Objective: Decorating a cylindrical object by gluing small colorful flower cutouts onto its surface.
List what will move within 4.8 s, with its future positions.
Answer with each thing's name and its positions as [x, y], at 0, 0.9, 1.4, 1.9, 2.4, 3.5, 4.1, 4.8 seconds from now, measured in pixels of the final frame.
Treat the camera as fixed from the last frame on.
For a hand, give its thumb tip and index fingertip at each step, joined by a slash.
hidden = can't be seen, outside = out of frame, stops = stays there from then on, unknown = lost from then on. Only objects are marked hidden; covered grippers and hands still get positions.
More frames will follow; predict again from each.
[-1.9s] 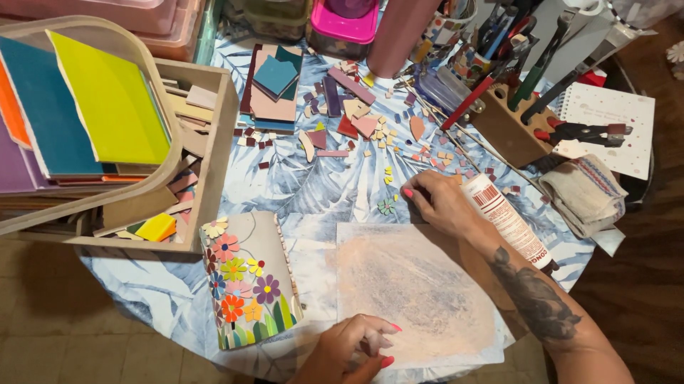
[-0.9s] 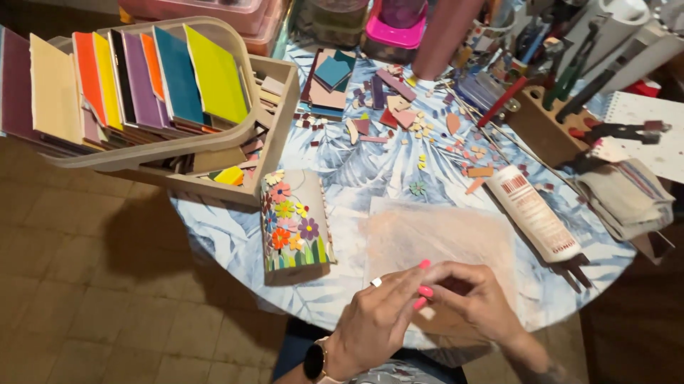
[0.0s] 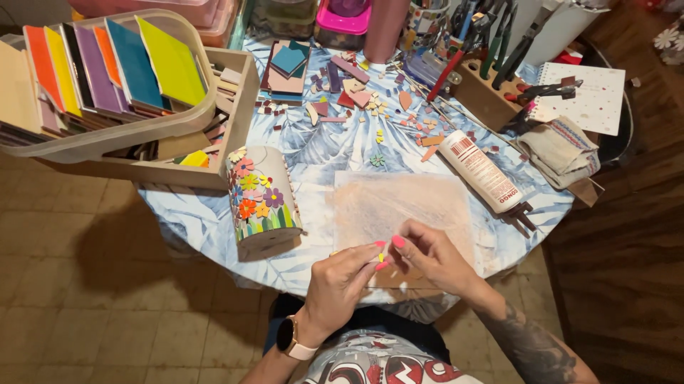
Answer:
small yellow petal tile: [382, 257] hidden hidden [394, 265] [395, 271] hidden hidden hidden
left hand: [376, 265]/[382, 247] [386, 325]/[385, 278] [392, 326]/[384, 276] [393, 275]/[395, 260] [390, 277]/[397, 258] [390, 305]/[381, 263] [390, 288]/[381, 254] [394, 266]/[391, 258]
right hand: [396, 242]/[396, 254] [364, 224]/[373, 227] [472, 255]/[468, 247] [400, 265]/[384, 274] [400, 264]/[405, 284] [380, 231]/[390, 238] [456, 246]/[471, 247] [400, 255]/[408, 270]

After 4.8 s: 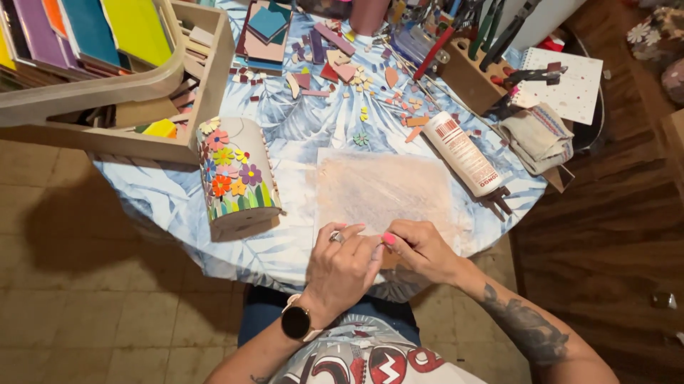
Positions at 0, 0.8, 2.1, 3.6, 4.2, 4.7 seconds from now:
small yellow petal tile: hidden hidden [369, 235] [357, 251] hidden hidden
left hand: [381, 247]/[378, 239] [357, 285]/[349, 247] [363, 264]/[367, 231] [353, 258]/[353, 245] [348, 300]/[341, 260] [349, 303]/[339, 261]
right hand: [387, 236]/[394, 251] [319, 215]/[335, 216] [374, 235]/[381, 250] [363, 245]/[368, 267] [338, 244]/[344, 246] [415, 242]/[422, 245]

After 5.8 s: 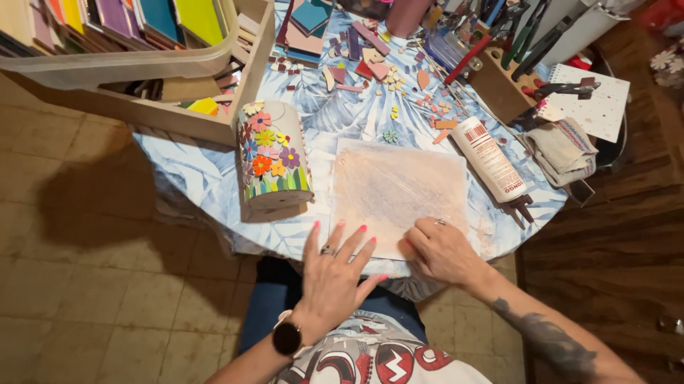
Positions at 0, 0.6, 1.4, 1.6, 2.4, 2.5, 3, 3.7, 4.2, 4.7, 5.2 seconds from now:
small yellow petal tile: hidden hidden hidden hidden [405, 235] [405, 234] [431, 258] [410, 240] [397, 230] hidden hidden
left hand: [386, 276]/[375, 241] [374, 290]/[366, 243] [375, 295]/[367, 246] [376, 296]/[368, 244] [397, 243]/[408, 225] [397, 242]/[406, 225] [428, 265]/[429, 265] [417, 248]/[416, 257] [391, 230]/[400, 238] [392, 231]/[402, 240] [429, 265]/[421, 270]
right hand: [403, 243]/[416, 245] [374, 251]/[381, 244] [337, 203]/[348, 197] [394, 250]/[406, 249] [412, 229]/[406, 245] [414, 231]/[410, 248] [444, 262]/[434, 242] [440, 251]/[428, 241] [422, 239]/[398, 236] [428, 244]/[400, 234] [487, 187]/[512, 174]

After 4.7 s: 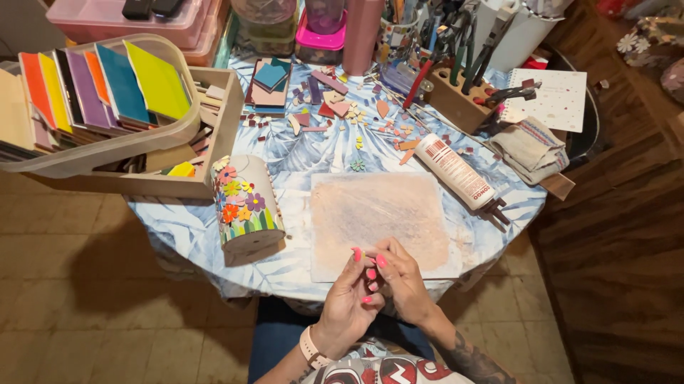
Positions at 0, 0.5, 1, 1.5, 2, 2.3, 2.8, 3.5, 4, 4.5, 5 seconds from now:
white glue bottle with brown nozzle: [456, 173] [450, 166] [525, 120] [509, 180] [507, 187] [511, 192] [476, 158] [477, 182] stops
left hand: [358, 255]/[369, 262] [369, 281]/[364, 287] [351, 267]/[338, 270] [351, 270]/[346, 272] [353, 272]/[349, 282] [359, 275]/[351, 281] [364, 281]/[358, 285] [338, 249]/[354, 255] [321, 242]/[334, 248] [288, 213]/[301, 220] [267, 215]/[306, 210]
right hand: [382, 261]/[361, 257] [454, 197]/[476, 181] [490, 187]/[489, 148] [446, 244]/[481, 202] [444, 247]/[469, 202] [444, 253]/[474, 199] [465, 210]/[492, 191] [372, 265]/[369, 252] [327, 251]/[318, 237] [283, 209]/[273, 198] [287, 207]/[285, 194]

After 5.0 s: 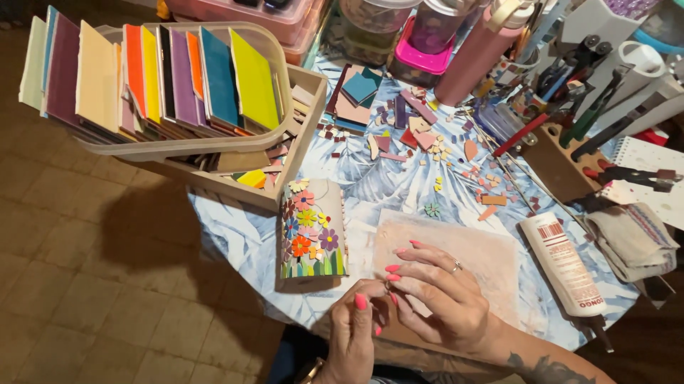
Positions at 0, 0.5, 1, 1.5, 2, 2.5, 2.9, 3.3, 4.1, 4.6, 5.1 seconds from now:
small yellow petal tile: [388, 284] [382, 283] [371, 266] [338, 210] [329, 214] hidden hidden hidden hidden [380, 220] [374, 220]
left hand: [363, 297]/[399, 291] [358, 300]/[395, 294] [352, 291]/[378, 276] [342, 292]/[356, 278] [318, 266]/[317, 239] [319, 260]/[318, 235] [322, 260]/[314, 232] [320, 264]/[313, 235] [310, 264]/[306, 233] [284, 292]/[275, 256] [287, 288]/[280, 259]
right hand: [392, 298]/[393, 281] [388, 290]/[386, 281] [372, 273]/[372, 259] [343, 220]/[339, 206] [336, 223]/[331, 206] [334, 222]/[334, 207] [332, 225]/[332, 210] [336, 232]/[333, 212] [347, 217]/[338, 214] [391, 220]/[385, 211] [381, 228]/[377, 218]

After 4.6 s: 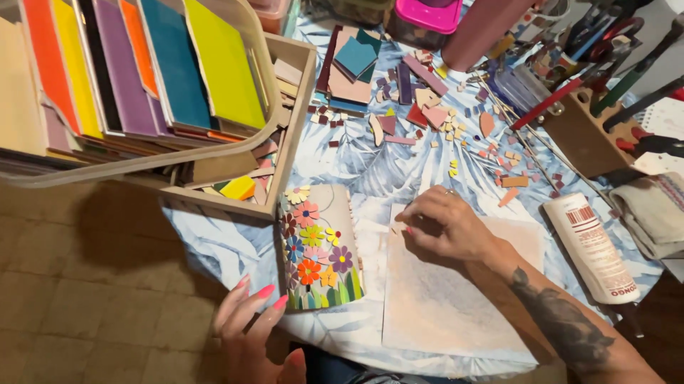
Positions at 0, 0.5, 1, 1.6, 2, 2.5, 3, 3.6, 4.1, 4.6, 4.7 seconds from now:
small yellow petal tile: [397, 230] [390, 233] [383, 236] [343, 244] [338, 243] hidden hidden hidden [342, 244] stops
left hand: [300, 358]/[280, 304] [302, 350]/[287, 305] [315, 339]/[304, 295] [350, 318]/[336, 256] [370, 315]/[345, 244] [371, 316]/[347, 246] [373, 318]/[350, 242] [374, 323]/[352, 241] [345, 333]/[318, 253] [355, 329]/[330, 251] [357, 329]/[332, 248]
right hand: [409, 229]/[401, 220] [398, 238]/[392, 226] [396, 240]/[384, 231] [350, 251]/[345, 237] [349, 249]/[345, 238] [356, 245]/[349, 243] stops

